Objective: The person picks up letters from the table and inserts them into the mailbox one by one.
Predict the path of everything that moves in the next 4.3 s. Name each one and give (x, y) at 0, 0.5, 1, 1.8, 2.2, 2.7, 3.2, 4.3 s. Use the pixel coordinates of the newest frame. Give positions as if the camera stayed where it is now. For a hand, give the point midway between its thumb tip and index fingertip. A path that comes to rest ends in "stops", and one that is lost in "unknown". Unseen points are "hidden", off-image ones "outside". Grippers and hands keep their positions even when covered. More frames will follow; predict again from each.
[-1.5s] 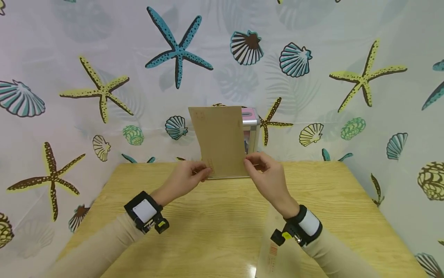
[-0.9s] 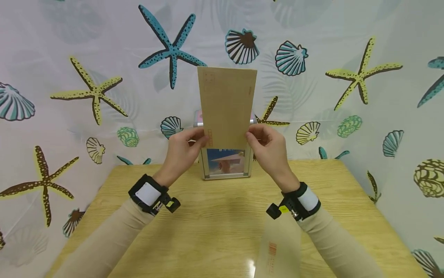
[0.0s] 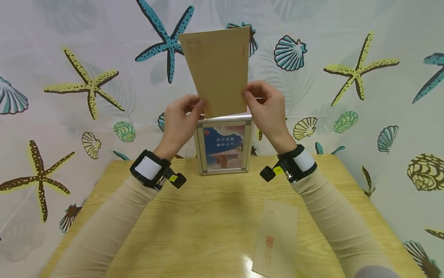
brown paper envelope: (221, 75) (230, 62) (229, 61) (223, 77) (223, 81) (219, 85) (220, 93) (222, 98)
left hand: (209, 104) (214, 87) (215, 83) (211, 95) (211, 97) (204, 93) (205, 97) (208, 89)
right hand: (244, 94) (250, 83) (247, 79) (240, 91) (239, 94) (235, 97) (236, 86) (238, 84)

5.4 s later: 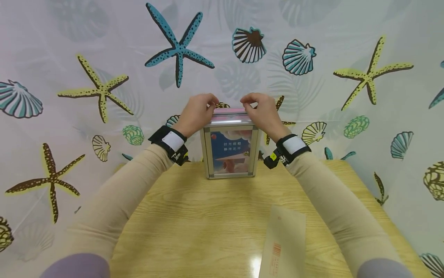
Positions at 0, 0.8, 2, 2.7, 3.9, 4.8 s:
left hand: (219, 106) (236, 149) (254, 233) (268, 249) (265, 251) (264, 251)
right hand: (243, 104) (259, 145) (273, 233) (296, 218) (302, 216) (303, 215)

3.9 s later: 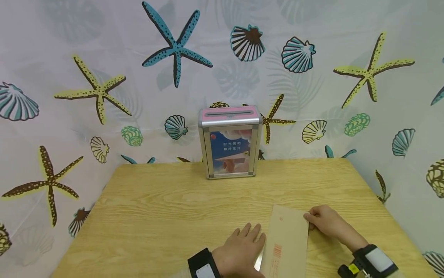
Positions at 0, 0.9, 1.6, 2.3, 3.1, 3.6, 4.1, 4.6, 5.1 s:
brown paper envelope: (287, 244) (287, 244) (286, 241) (286, 241) (282, 231) (257, 216) (245, 173) (248, 88) (230, 70)
left hand: (266, 251) (265, 251) (264, 249) (263, 251) (257, 257) (235, 234) (231, 192) (227, 117) (220, 93)
right hand: (303, 215) (303, 214) (303, 213) (302, 213) (298, 194) (280, 181) (269, 139) (284, 58) (259, 38)

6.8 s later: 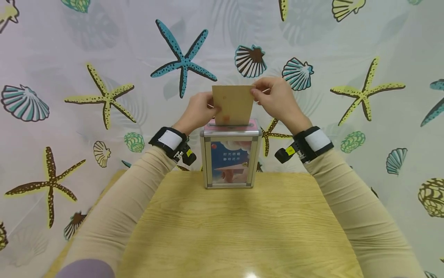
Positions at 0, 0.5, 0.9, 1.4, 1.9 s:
brown paper envelope: (232, 110) (233, 114) (232, 115) (230, 117) (232, 120)
left hand: (223, 106) (225, 104) (226, 104) (224, 108) (223, 117)
right hand: (251, 92) (252, 98) (249, 101) (246, 107) (245, 116)

